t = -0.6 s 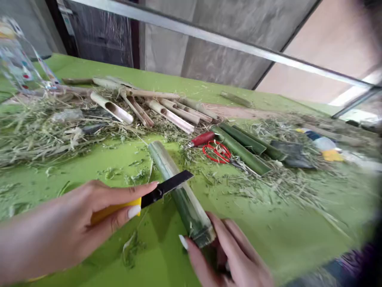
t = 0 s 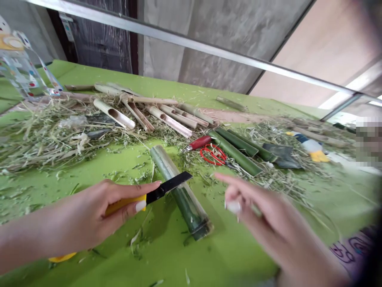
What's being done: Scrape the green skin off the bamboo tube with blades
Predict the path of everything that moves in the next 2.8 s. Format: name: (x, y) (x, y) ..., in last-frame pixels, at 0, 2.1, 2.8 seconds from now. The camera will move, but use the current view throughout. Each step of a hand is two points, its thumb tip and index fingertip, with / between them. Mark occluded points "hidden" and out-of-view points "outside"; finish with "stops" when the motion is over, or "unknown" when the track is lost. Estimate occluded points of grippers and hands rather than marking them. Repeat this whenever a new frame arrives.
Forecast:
yellow-handled knife with black blade: hidden (154, 202) (163, 215)
right hand: (221, 200)/(206, 175) (152, 159)/(154, 153) (152, 158)/(154, 152)

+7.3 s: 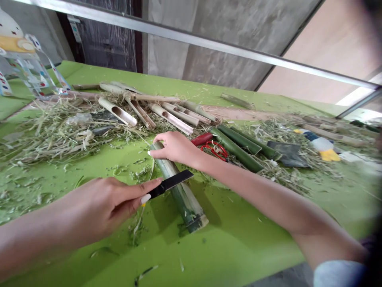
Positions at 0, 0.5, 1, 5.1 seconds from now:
partly scraped green bamboo tube: (178, 187) (178, 187) (178, 187) (193, 141)
yellow-handled knife with black blade: (160, 211) (166, 222) (163, 214) (166, 159)
right hand: (150, 154)/(154, 147) (150, 154)/(154, 148) (150, 154)/(153, 148) (176, 103)/(184, 95)

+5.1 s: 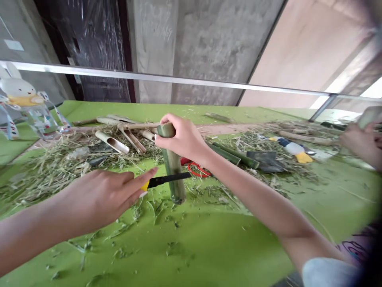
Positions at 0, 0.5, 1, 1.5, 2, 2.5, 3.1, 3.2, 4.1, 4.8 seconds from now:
partly scraped green bamboo tube: (173, 164) (173, 165) (174, 164) (176, 160) (175, 131) (177, 111) (186, 123) (185, 124) (188, 118) (189, 117)
yellow-handled knife with black blade: (152, 183) (157, 180) (161, 206) (155, 192) (133, 152) (165, 127) (160, 133) (160, 135) (164, 133) (164, 131)
left hand: (140, 191)/(153, 175) (150, 191)/(145, 186) (156, 201)/(144, 204) (153, 202)/(142, 197) (124, 163)/(129, 152) (162, 136)/(161, 128) (162, 138)/(155, 135) (163, 140)/(153, 138) (167, 138)/(158, 135) (167, 138)/(156, 136)
right hand: (155, 138)/(162, 131) (155, 139)/(159, 132) (156, 138)/(161, 133) (162, 138)/(166, 131) (194, 130)/(198, 130) (189, 133)/(189, 127) (170, 146)/(177, 136) (171, 145)/(177, 133) (177, 133)/(183, 130) (176, 130)/(183, 133)

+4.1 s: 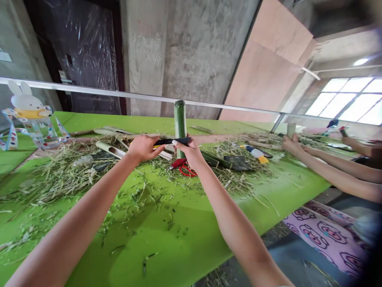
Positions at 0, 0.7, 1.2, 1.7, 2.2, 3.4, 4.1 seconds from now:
partly scraped green bamboo tube: (180, 132) (181, 131) (181, 138) (183, 136) (184, 135) (182, 137) (179, 143)

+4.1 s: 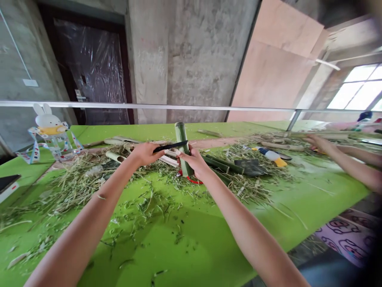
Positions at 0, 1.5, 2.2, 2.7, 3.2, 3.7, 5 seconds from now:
partly scraped green bamboo tube: (184, 150) (184, 153) (189, 151) (190, 150) (190, 150) (191, 151) (193, 150)
yellow-handled knife with black blade: (161, 148) (164, 156) (166, 150) (167, 148) (170, 149) stops
left hand: (164, 152)/(158, 154) (169, 159)/(161, 161) (171, 154)/(161, 156) (171, 152)/(160, 152) (172, 154)/(163, 153) (170, 150)/(161, 150) (173, 152)/(163, 151)

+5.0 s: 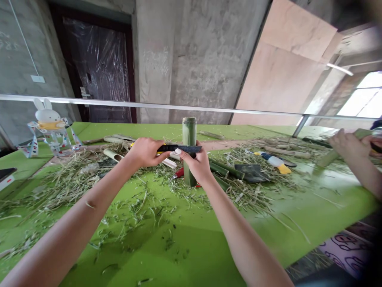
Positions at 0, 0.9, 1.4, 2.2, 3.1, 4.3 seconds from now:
partly scraped green bamboo tube: (190, 152) (193, 153) (187, 158) (190, 155) (184, 167) (187, 164)

